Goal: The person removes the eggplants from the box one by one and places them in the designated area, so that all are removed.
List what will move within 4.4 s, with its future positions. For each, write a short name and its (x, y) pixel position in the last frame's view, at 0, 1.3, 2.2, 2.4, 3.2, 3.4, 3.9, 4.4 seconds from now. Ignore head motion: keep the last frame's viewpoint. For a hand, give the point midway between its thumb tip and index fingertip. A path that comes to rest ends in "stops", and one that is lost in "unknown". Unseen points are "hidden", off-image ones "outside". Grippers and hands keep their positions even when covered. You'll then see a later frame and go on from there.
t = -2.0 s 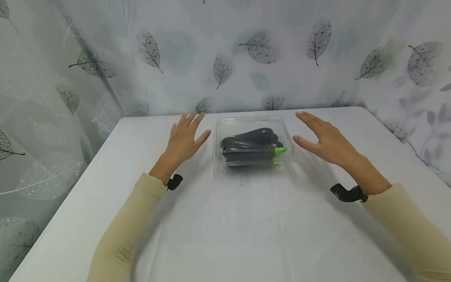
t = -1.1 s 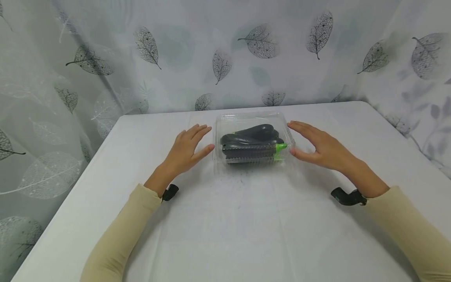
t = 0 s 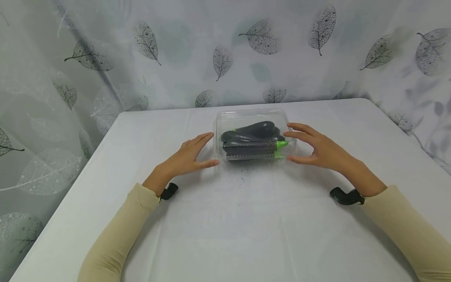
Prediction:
right hand: (291, 148) (289, 148) (288, 150) (288, 149) (285, 147) (284, 146) (284, 146) (281, 146)

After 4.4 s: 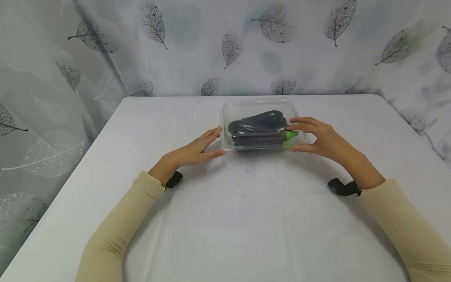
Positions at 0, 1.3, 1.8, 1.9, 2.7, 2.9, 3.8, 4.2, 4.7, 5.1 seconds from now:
right hand: (291, 141) (300, 136) (299, 135) (297, 134) (277, 135) (274, 135) (254, 137) (248, 137) stops

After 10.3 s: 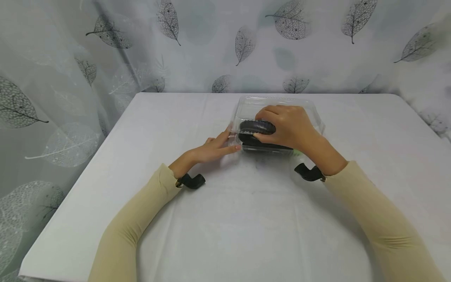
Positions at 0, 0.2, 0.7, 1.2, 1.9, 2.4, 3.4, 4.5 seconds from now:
right hand: (258, 126) (261, 124) (271, 119) (287, 117) (315, 97) (330, 85) (331, 85) (315, 99)

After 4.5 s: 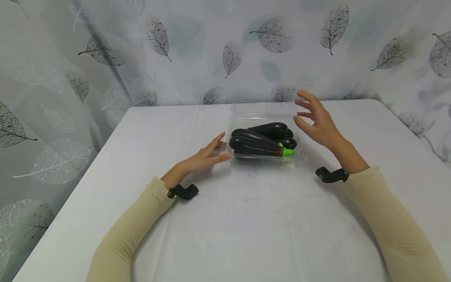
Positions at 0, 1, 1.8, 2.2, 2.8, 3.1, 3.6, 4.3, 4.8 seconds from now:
right hand: (298, 106) (291, 113) (273, 130) (266, 140) (261, 147) (260, 149) (260, 148) (262, 147) (266, 144)

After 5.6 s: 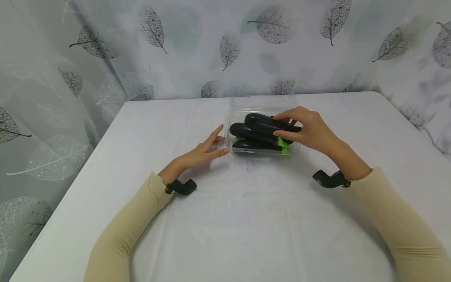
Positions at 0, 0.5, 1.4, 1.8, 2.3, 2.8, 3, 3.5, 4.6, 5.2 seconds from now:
dark purple eggplant: (273, 125) (285, 120) (309, 116) (318, 115) (325, 116) (326, 117) (325, 118) stops
right hand: (278, 128) (292, 123) (314, 118) (323, 118) (329, 118) (330, 119) (328, 119) stops

